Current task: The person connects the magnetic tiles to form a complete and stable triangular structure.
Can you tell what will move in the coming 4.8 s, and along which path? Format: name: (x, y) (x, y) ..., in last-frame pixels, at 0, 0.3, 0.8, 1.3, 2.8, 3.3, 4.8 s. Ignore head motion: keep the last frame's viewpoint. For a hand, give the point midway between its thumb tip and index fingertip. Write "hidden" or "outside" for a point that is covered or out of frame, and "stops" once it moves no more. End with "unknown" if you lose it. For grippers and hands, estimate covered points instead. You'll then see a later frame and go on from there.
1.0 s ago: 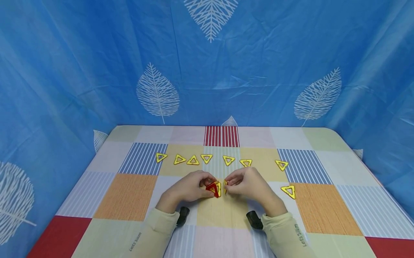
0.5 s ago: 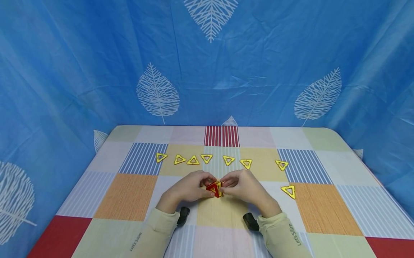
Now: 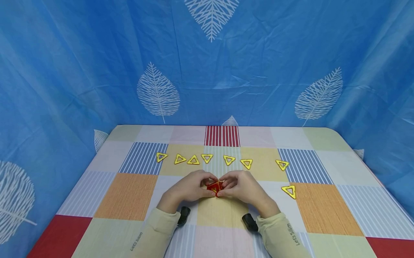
red and yellow magnetic tile pyramid: (214, 188) (215, 187) (219, 180) stops
yellow and red triangular magnetic tile: (193, 161) (193, 161) (193, 161) (193, 161) (195, 163) (211, 193) (222, 208)
left hand: (218, 189) (218, 189) (215, 185) (207, 177) (199, 163) (214, 195) (222, 209)
right hand: (219, 190) (219, 190) (222, 183) (222, 181) (222, 180) (223, 179) (257, 166)

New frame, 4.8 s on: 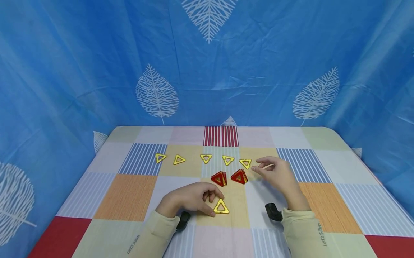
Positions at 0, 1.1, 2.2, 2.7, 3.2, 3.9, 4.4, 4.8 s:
yellow and red triangular magnetic tile: (246, 163) (246, 163) (248, 166) (250, 163) (240, 180) (230, 200) stops
right hand: (255, 166) (251, 162) (253, 164) (254, 161) (244, 177) (232, 198) (230, 201) (230, 201)

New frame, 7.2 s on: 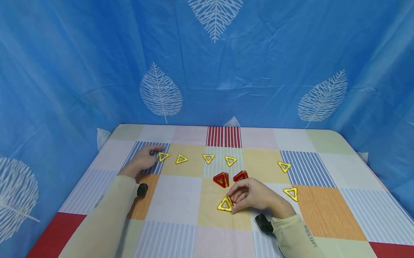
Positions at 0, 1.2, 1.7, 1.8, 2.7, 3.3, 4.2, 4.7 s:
yellow and red triangular magnetic tile: (163, 156) (185, 153) (213, 190) (216, 194) (224, 200) (223, 200) (223, 206) (223, 205)
left hand: (161, 154) (186, 152) (216, 189) (219, 194) (225, 202) (225, 202) stops
right hand: (231, 205) (231, 205) (231, 205) (232, 205) (231, 204) (232, 205) (261, 189) (297, 191)

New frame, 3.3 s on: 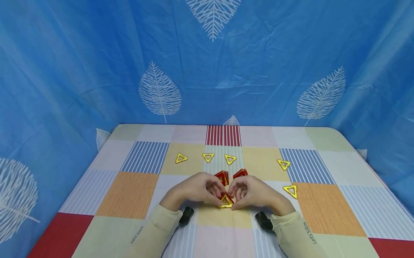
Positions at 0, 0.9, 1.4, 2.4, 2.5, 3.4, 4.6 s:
yellow and red triangular magnetic tile: (292, 191) (292, 191) (292, 191) (286, 188) (282, 186) (247, 196) (231, 201)
right hand: (232, 203) (260, 187) (297, 189) (291, 188) (288, 187) (252, 195) (233, 201)

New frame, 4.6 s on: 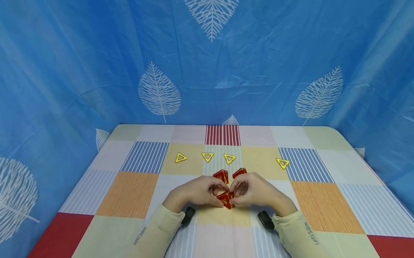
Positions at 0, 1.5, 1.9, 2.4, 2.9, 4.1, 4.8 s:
yellow and red triangular magnetic tile: (225, 201) (237, 188) stops
yellow and red triangular magnetic tile: (227, 198) (239, 185) stops
yellow and red triangular magnetic tile: (224, 200) (236, 187) stops
yellow and red triangular magnetic tile: (230, 199) (242, 186) stops
yellow and red triangular magnetic tile: (180, 158) (180, 158) (181, 157) (183, 160) (206, 176) (233, 213) (232, 213)
left hand: (228, 200) (187, 157) (181, 157) (183, 159) (206, 177) (232, 214) (231, 215)
right hand: (233, 200) (240, 190) (241, 190) (241, 190) (241, 190) (255, 178) (287, 165)

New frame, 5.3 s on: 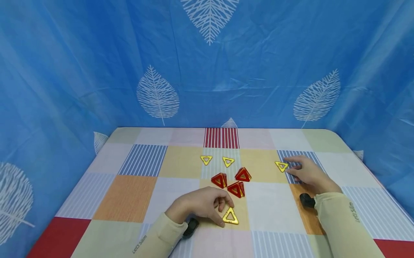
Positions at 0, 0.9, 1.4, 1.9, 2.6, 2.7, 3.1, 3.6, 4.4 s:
yellow and red triangular magnetic tile: (282, 166) (270, 174) (252, 205) (239, 211) stops
left hand: (230, 219) (230, 219) (233, 215) (233, 214) (230, 211) (228, 206) (207, 163) (206, 159) (212, 159)
right hand: (288, 167) (274, 174) (256, 202) (243, 210) (240, 211) stops

